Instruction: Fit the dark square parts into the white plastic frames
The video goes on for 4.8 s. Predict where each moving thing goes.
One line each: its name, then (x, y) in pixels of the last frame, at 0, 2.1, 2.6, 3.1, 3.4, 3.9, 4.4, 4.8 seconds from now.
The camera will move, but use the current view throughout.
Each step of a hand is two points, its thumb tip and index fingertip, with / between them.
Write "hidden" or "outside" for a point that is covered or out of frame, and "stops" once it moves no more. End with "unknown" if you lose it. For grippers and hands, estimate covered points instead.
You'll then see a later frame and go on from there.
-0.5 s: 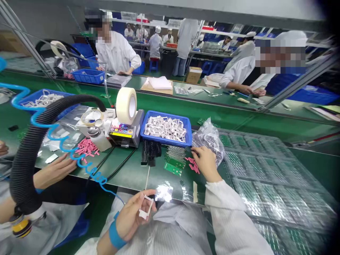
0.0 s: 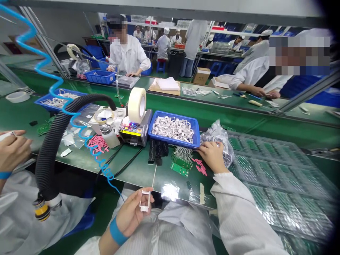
white plastic frame: (145, 201) hidden (152, 240) (156, 233) (153, 220) (142, 200) (141, 217) (139, 227)
dark square part: hidden (138, 213) (165, 213) (166, 208) (162, 200) (152, 189) (158, 202) (153, 202)
right hand: (198, 149)/(198, 150) (139, 214)/(131, 209) (177, 203)/(176, 209) (174, 197)/(173, 204) (167, 194)/(166, 202) (164, 190)/(165, 179) (155, 214)/(157, 192) (162, 198)/(162, 194)

